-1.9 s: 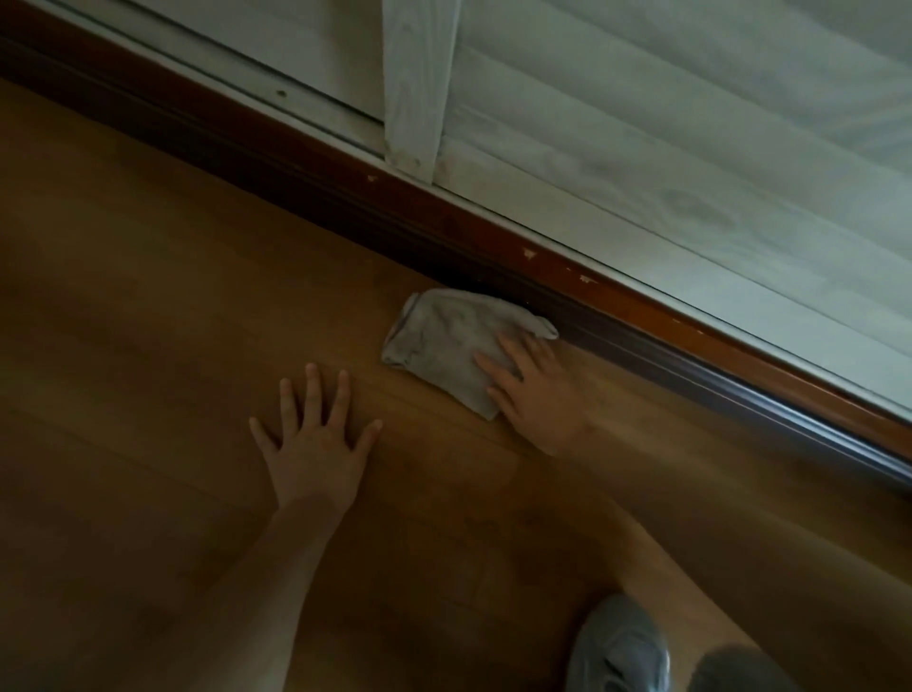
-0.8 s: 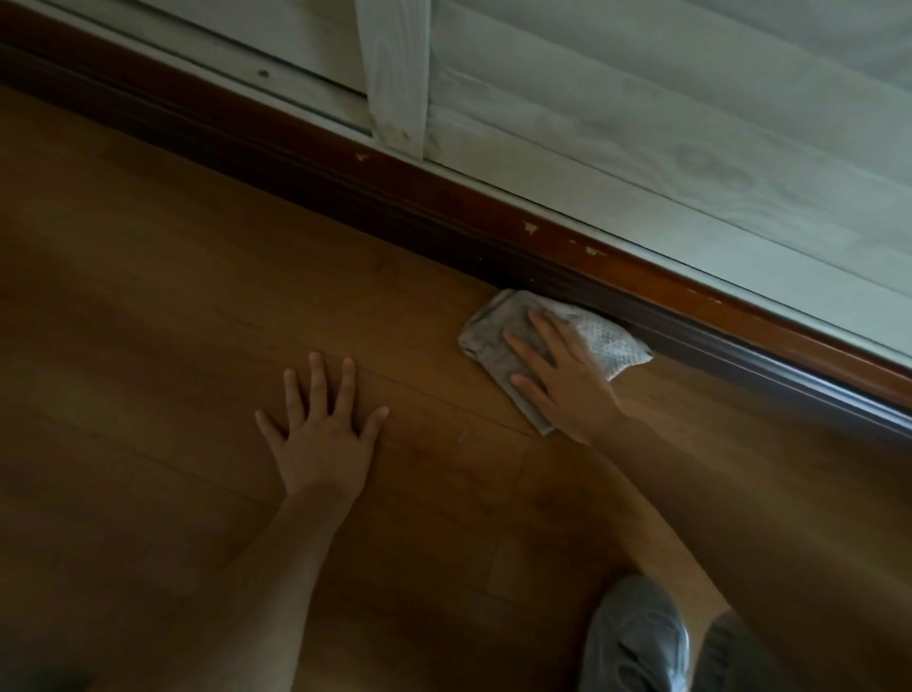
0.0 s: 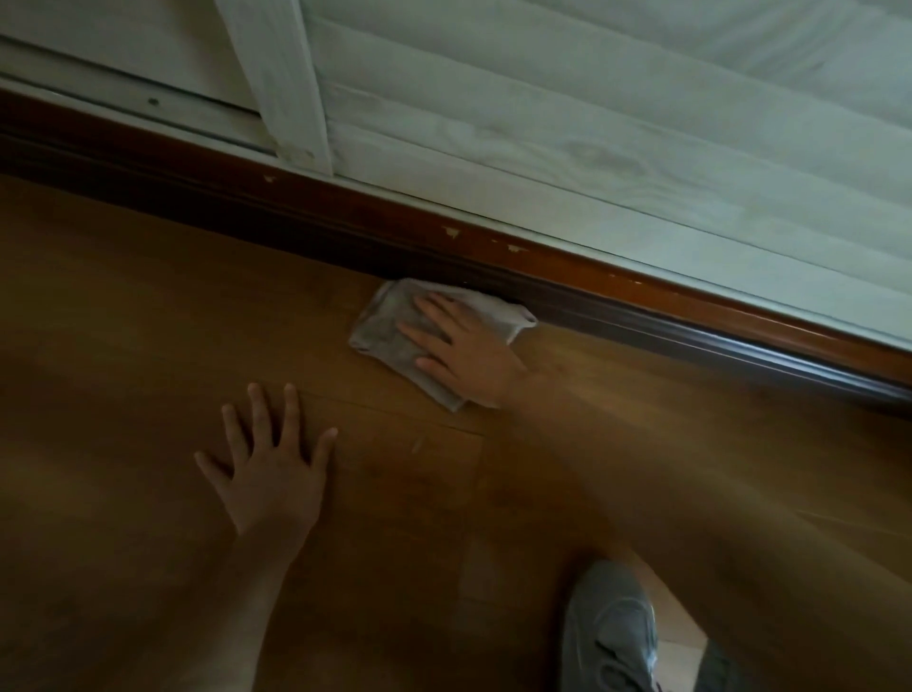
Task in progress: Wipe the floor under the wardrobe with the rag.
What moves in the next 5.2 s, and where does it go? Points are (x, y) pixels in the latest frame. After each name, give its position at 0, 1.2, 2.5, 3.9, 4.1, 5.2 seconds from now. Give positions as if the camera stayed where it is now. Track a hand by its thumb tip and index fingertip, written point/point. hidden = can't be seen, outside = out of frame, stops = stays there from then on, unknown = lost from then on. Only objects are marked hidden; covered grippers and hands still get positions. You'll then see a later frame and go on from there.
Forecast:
gray cloth rag: (439, 335) (500, 354) (343, 307) (293, 298) (294, 295) (270, 288)
right hand: (420, 352)/(409, 317) (479, 367)/(469, 335) (325, 327)/(315, 289) (277, 341)/(256, 282) (275, 333)/(262, 277) (254, 326)/(240, 275)

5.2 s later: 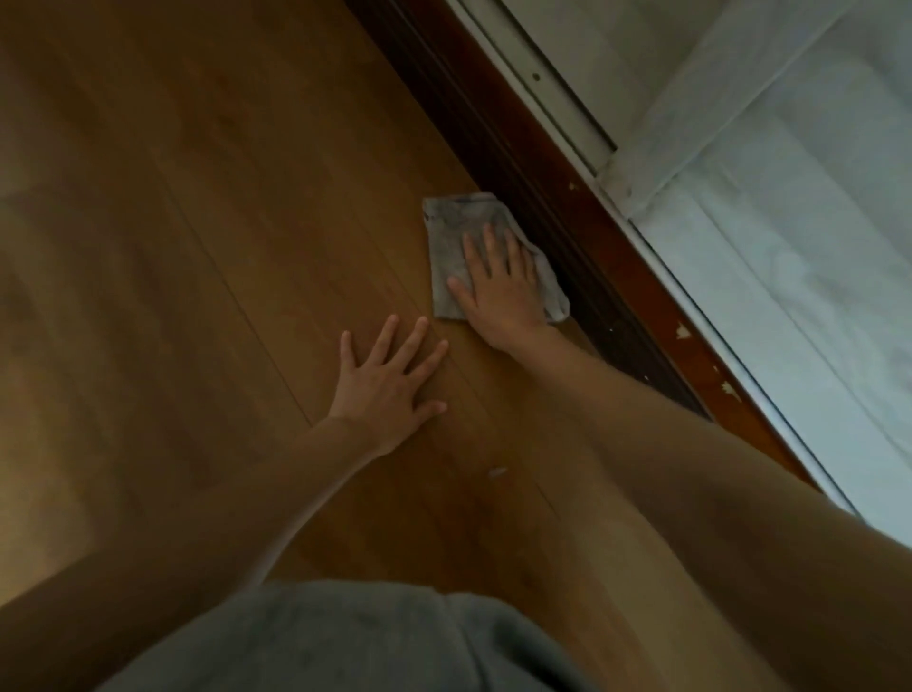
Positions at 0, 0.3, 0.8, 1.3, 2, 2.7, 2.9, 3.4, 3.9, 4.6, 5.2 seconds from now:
gray cloth rag: (487, 260) (527, 321) (490, 270) (429, 178) (436, 192) (402, 136) (438, 192) (415, 155) (389, 119) (417, 168) (414, 159)
left hand: (450, 398)/(449, 336) (437, 391)/(438, 324) (361, 311)/(349, 241) (313, 255)/(303, 199) (312, 249)/(303, 195) (310, 247)/(301, 194) (312, 248)/(302, 194) (307, 253)/(298, 197) (305, 247)/(297, 194) stops
right hand: (455, 278)/(474, 234) (489, 339)/(506, 295) (455, 284)/(469, 238) (392, 190)/(412, 149) (401, 192)/(435, 169) (371, 147)/(388, 111) (401, 208)/(421, 168) (382, 171)/(402, 133) (358, 131)/(376, 98) (383, 185)/(402, 147) (380, 178)/(401, 138)

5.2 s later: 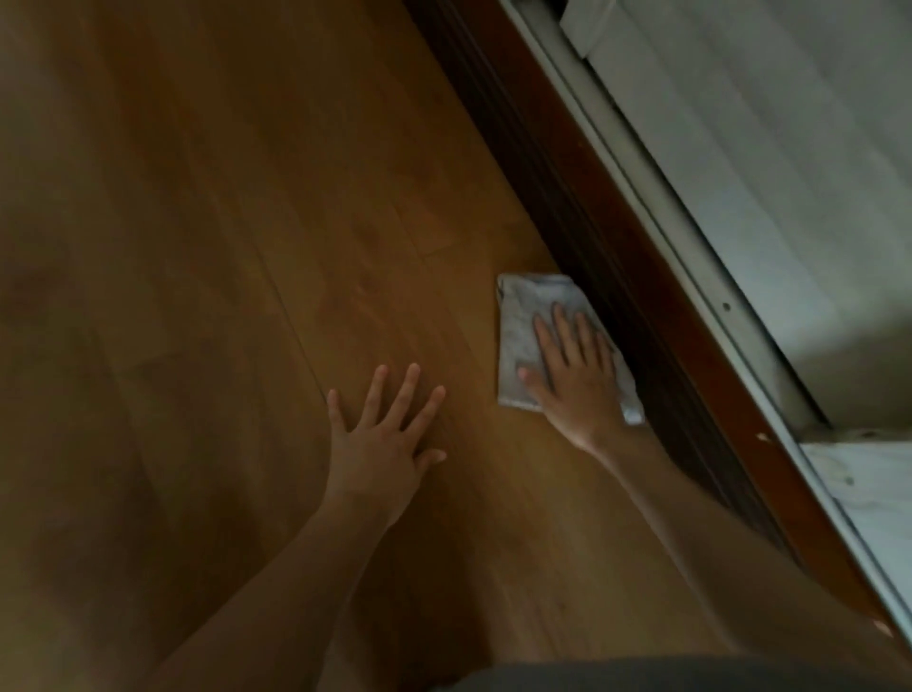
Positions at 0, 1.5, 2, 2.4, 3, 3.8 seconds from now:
gray cloth rag: (561, 347) (488, 214) (517, 261) (457, 163) (462, 170) (477, 202)
left hand: (448, 441)/(442, 378) (369, 242)/(354, 191) (368, 242)/(354, 194) (368, 241)/(354, 193) (367, 238)/(353, 191) (368, 240)/(353, 185)
right hand: (525, 365)/(544, 315) (454, 218)/(473, 177) (484, 273)/(502, 230) (422, 169)/(443, 132) (429, 177)/(449, 141) (441, 204)/(471, 174)

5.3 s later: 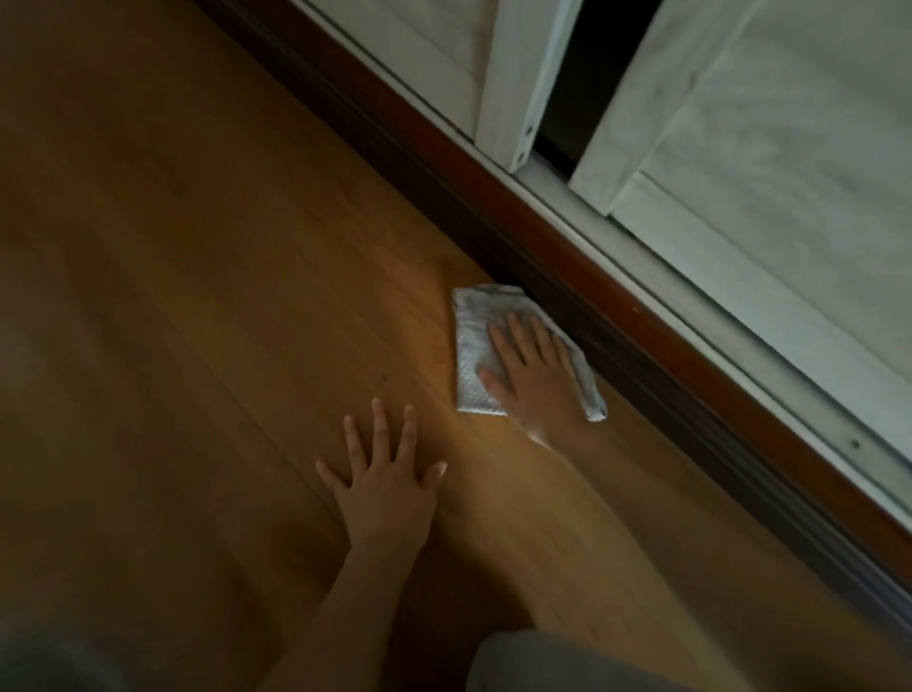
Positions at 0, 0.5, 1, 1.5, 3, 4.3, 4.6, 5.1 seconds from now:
gray cloth rag: (520, 357) (611, 449) (662, 494) (506, 363) (355, 202) (356, 238) (302, 170) (325, 180)
left hand: (443, 453)/(408, 399) (448, 456)/(407, 405) (446, 453)/(406, 402) (447, 452)/(413, 418) (331, 320)/(288, 280) (237, 254)/(230, 212) (223, 254)/(220, 211) (230, 260)/(222, 211)
right hand: (486, 366)/(504, 317) (570, 454)/(591, 405) (624, 495)/(632, 442) (474, 380)/(478, 334) (329, 206)/(334, 174) (321, 235)/(361, 220) (275, 170)/(292, 136) (301, 180)/(321, 149)

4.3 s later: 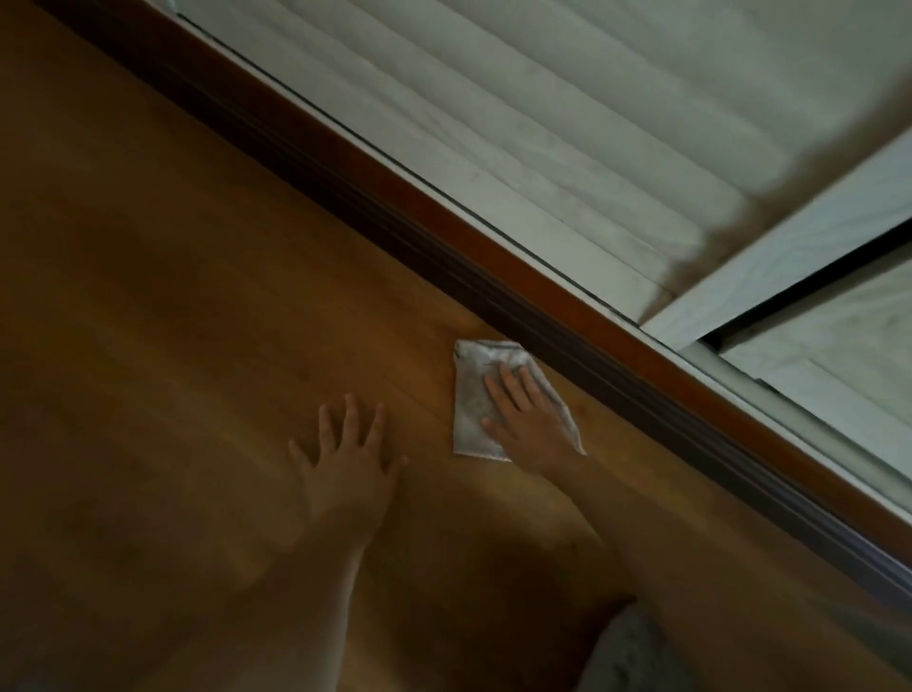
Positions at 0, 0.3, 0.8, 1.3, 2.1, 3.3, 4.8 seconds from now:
gray cloth rag: (509, 404) (434, 336) (462, 346) (500, 372) (481, 361) (558, 417) (541, 402)
left hand: (407, 445)/(382, 396) (395, 448)/(372, 397) (398, 451)/(374, 396) (398, 451)/(375, 397) (398, 453)/(376, 399) (399, 454)/(375, 400) (470, 478)/(451, 419)
right hand: (486, 410)/(495, 378) (412, 342)/(415, 303) (442, 350)/(448, 313) (474, 375)/(484, 338) (458, 368)/(468, 330) (536, 423)/(539, 384) (528, 407)/(525, 370)

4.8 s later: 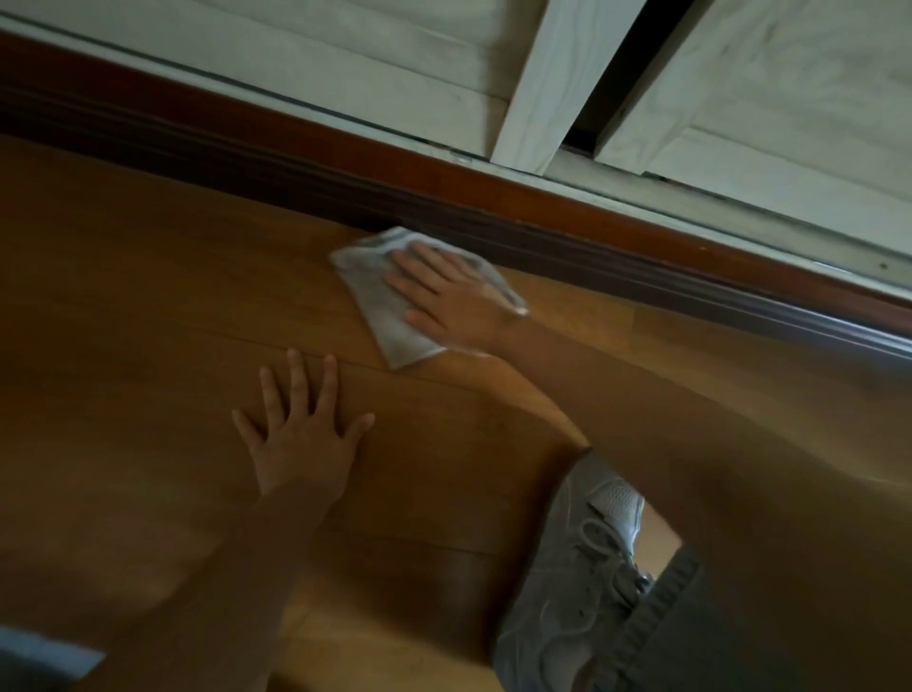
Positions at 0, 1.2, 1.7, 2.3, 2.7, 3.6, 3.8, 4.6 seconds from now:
gray cloth rag: (423, 293) (292, 258) (237, 255) (216, 245) (194, 240) (32, 191) (139, 219) (158, 226)
left hand: (371, 406)/(329, 353) (200, 406)/(129, 374) (191, 413)/(110, 384) (200, 410)/(110, 385) (203, 410)/(114, 382) (139, 394)/(62, 374) (56, 371)/outside outside
right hand: (408, 305)/(394, 263) (271, 275)/(259, 230) (235, 288)/(193, 246) (186, 265)/(184, 223) (182, 261)/(156, 215) (13, 215)/outside (114, 241)/(101, 198) (161, 253)/(108, 198)

